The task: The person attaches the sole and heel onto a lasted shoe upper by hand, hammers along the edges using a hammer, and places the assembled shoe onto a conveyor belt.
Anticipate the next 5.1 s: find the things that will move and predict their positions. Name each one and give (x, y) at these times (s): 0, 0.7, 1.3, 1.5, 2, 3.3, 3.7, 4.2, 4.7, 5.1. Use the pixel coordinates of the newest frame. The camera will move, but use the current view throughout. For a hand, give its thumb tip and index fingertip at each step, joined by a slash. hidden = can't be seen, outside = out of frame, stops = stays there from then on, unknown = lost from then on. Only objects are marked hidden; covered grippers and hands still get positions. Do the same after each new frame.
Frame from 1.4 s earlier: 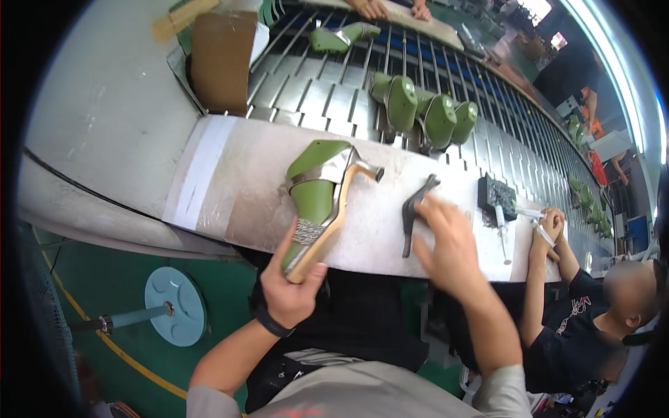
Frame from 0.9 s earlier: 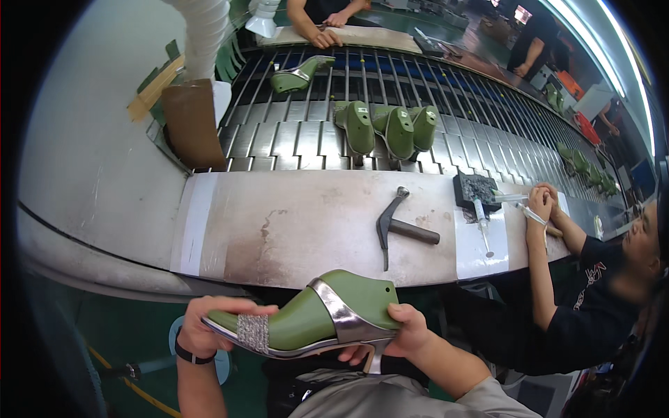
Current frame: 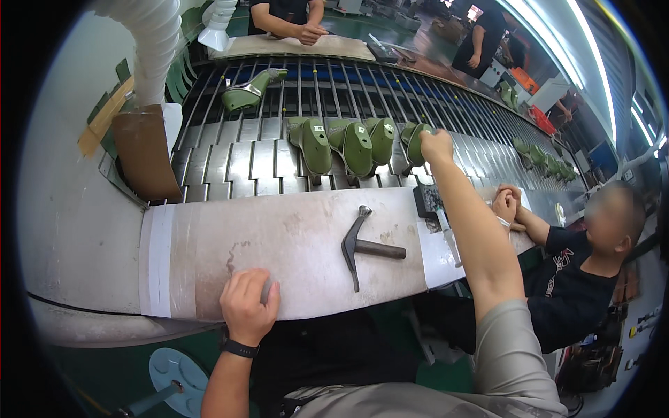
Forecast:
silver high-heeled sandal on green last: (415, 144) (421, 144) (421, 144) (421, 144) (421, 144) (418, 131) (444, 131) hidden hidden hidden
silver high-heeled sandal on green last: (314, 146) (314, 146) (310, 135) (316, 135) (327, 124) (329, 120) (373, 112) (408, 106) stops
silver high-heeled sandal on green last: (353, 147) (353, 147) (353, 147) (353, 147) (356, 142) (358, 137) (399, 130) (436, 121) stops
silver high-heeled sandal on green last: (380, 141) (380, 141) (380, 141) (380, 141) (380, 141) (387, 139) (421, 135) (451, 132) (459, 126) (454, 124)
left hand: (270, 282)/(266, 272) (276, 273)/(270, 265) (332, 144)/(297, 119) (326, 145)/(308, 124) (364, 163)/(346, 131) (365, 156)/(347, 137) (407, 147)/(389, 128) (442, 136)/(426, 118) (443, 140)/(434, 117) (304, 112)/(295, 85)
right hand: (423, 129)/(435, 128) (363, 250)/(374, 228) (358, 259)/(369, 234) (358, 259)/(368, 235) (356, 263)/(365, 237) (385, 143)/(412, 137) (417, 134)/(438, 138) (447, 128)/(464, 130) (460, 116)/(470, 111) (402, 294)/(398, 257)

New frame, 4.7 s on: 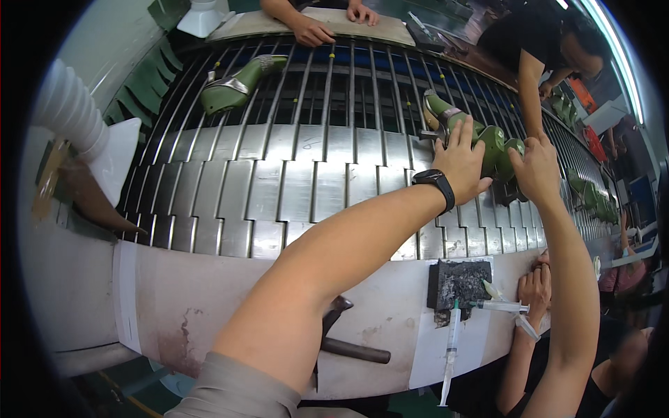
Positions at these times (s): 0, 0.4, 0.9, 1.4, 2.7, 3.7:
silver high-heeled sandal on green last: (236, 88) (236, 88) (248, 72) (362, 96) (393, 140) (393, 140)
left hand: (486, 178)/(479, 142) (297, 117)/(286, 79) (234, 106)/(239, 56) (381, 63)/(377, 79) outside/(304, 416) (306, 411)/(301, 398)
right hand: (515, 148)/(529, 142) outside/(354, 407) (355, 369)/(368, 345) (346, 366)/(360, 341) outside (306, 397)/(313, 378)

